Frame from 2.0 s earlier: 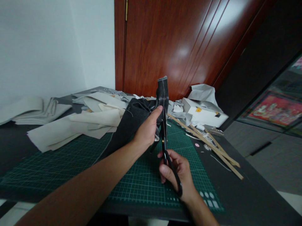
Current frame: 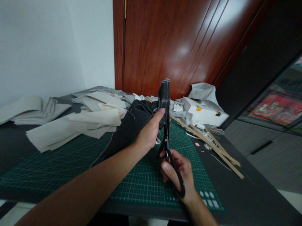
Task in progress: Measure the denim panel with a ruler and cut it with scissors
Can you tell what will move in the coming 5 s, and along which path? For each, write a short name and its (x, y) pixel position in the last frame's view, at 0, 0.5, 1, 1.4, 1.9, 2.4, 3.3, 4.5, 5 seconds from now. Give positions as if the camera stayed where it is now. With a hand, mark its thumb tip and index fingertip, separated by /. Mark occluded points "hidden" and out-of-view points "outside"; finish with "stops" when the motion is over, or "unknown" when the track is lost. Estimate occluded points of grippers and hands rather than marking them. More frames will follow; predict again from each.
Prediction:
dark denim panel: (132, 126) (131, 126) (131, 126) (131, 126) (135, 126) (137, 127) (137, 128) (133, 116) (134, 114)
left hand: (170, 106)/(170, 114) (169, 107)/(170, 113) (170, 107)/(170, 113) (170, 107)/(171, 115) (171, 110)/(172, 122) (171, 110)/(171, 128) (171, 112)/(172, 132) (164, 103)/(166, 106) (166, 112)/(169, 112)
right hand: (160, 164)/(160, 159) (159, 162)/(160, 159) (158, 161)/(160, 159) (158, 161)/(160, 158) (161, 161)/(162, 157) (161, 162)/(162, 156) (161, 159)/(163, 156) (158, 160)/(161, 157) (160, 157)/(162, 156)

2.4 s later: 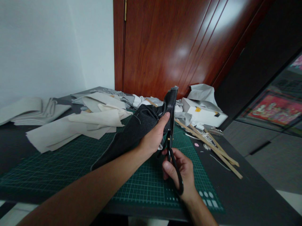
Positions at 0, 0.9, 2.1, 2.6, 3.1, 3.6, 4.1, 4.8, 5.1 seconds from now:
dark denim panel: (137, 128) (137, 128) (133, 117) (134, 115) (132, 116) (133, 118) (134, 124) (137, 126) (137, 126)
left hand: (171, 111)/(171, 129) (171, 112)/(172, 133) (164, 104)/(165, 107) (166, 112)/(169, 113) (163, 109)/(163, 109) (163, 109)/(165, 111) (168, 114)/(169, 119) (172, 120)/(172, 123) (171, 120)/(173, 125)
right hand: (161, 162)/(162, 157) (161, 159)/(163, 156) (158, 160)/(161, 158) (160, 158)/(162, 157) (159, 159)/(161, 157) (158, 162)/(160, 156) (161, 158)/(161, 154) (162, 157)/(165, 153) (164, 156)/(166, 151)

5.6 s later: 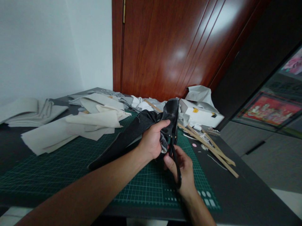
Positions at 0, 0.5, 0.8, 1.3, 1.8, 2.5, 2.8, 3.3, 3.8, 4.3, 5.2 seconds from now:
black tailor scissors: (172, 140) (171, 140) (170, 140) (172, 140) (170, 141) (169, 141) (166, 142) (164, 142) (165, 143) (164, 142) (165, 159)
dark denim panel: (136, 128) (136, 127) (134, 126) (134, 127) (133, 123) (131, 117) (128, 118) (125, 118) (128, 119) (128, 125) (123, 140)
left hand: (170, 121)/(171, 126) (169, 121)/(170, 123) (168, 118)/(169, 121) (167, 123)/(168, 125) (166, 111)/(167, 115) (166, 109)/(165, 109) (161, 105)/(158, 106) (159, 104)/(156, 107) (164, 110)/(162, 111) (165, 109)/(164, 110) (160, 133)/(160, 134)
right hand: (162, 156)/(165, 151) (161, 156)/(163, 150) (160, 158)/(162, 151) (161, 157)/(163, 150) (161, 158)/(162, 150) (160, 161)/(161, 151) (158, 164)/(159, 152) (157, 167)/(157, 154) (158, 166)/(157, 153) (158, 163)/(156, 153) (155, 182)/(156, 173)

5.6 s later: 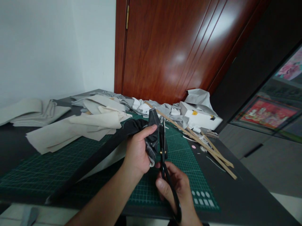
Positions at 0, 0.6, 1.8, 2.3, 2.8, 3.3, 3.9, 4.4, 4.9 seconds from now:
black tailor scissors: (162, 154) (159, 156) (160, 154) (161, 154) (162, 154) (163, 154) (164, 154) (166, 152) (175, 140)
dark denim panel: (120, 138) (114, 141) (116, 156) (116, 156) (117, 157) (118, 157) (119, 157) (121, 150) (123, 143)
left hand: (157, 127)/(157, 129) (153, 124)/(151, 122) (158, 128)/(155, 128) (158, 128)/(157, 133) (158, 128)/(158, 131) (160, 129)/(159, 133) (161, 131)/(161, 135) unknown
right hand: (154, 182)/(154, 168) (152, 189)/(153, 173) (152, 181)/(152, 171) (151, 182)/(151, 170) (149, 181)/(152, 170) (151, 180)/(155, 170) (152, 174)/(154, 171) (153, 174)/(158, 170) (166, 153)/(168, 154)

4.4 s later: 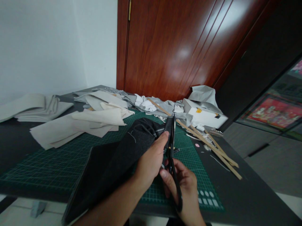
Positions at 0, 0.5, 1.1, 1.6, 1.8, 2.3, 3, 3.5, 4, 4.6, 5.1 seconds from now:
black tailor scissors: (171, 151) (180, 138) (181, 127) (175, 120) (181, 119) (195, 121) (197, 103) (178, 151) (178, 133) (178, 127) (178, 117)
dark denim panel: (124, 147) (126, 140) (149, 126) (147, 120) (150, 122) (154, 123) (159, 93) (141, 143) (140, 146) (141, 148) (146, 147)
right hand: (157, 173)/(161, 168) (170, 152)/(172, 152) (178, 127)/(176, 136) (179, 129)/(172, 131) (176, 134)/(178, 135) (189, 130)/(193, 133) (189, 110)/(190, 106) (175, 163)/(177, 156) (172, 140)/(177, 140) (172, 132)/(176, 133) (172, 120)/(174, 121)

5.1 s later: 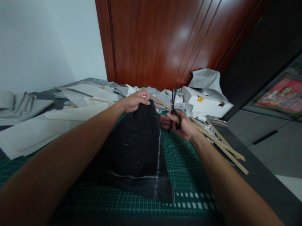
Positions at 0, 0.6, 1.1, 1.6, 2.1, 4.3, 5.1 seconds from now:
black tailor scissors: (173, 109) (169, 108) (171, 107) (171, 109) (168, 109) (171, 112) (172, 156)
dark denim panel: (136, 148) (137, 154) (138, 154) (138, 155) (140, 159) (136, 148) (124, 149)
left hand: (153, 105)/(146, 100) (155, 112)/(151, 108) (156, 113)/(155, 109) (157, 113)/(161, 102) (158, 115)/(163, 105) (145, 110)/(150, 110) (129, 206)/(124, 210)
right hand: (166, 114)/(169, 114) (160, 111)/(163, 113) (164, 108)/(167, 112) (163, 111)/(164, 112) (166, 118)/(168, 114) (164, 113)/(164, 115) (159, 186)/(170, 169)

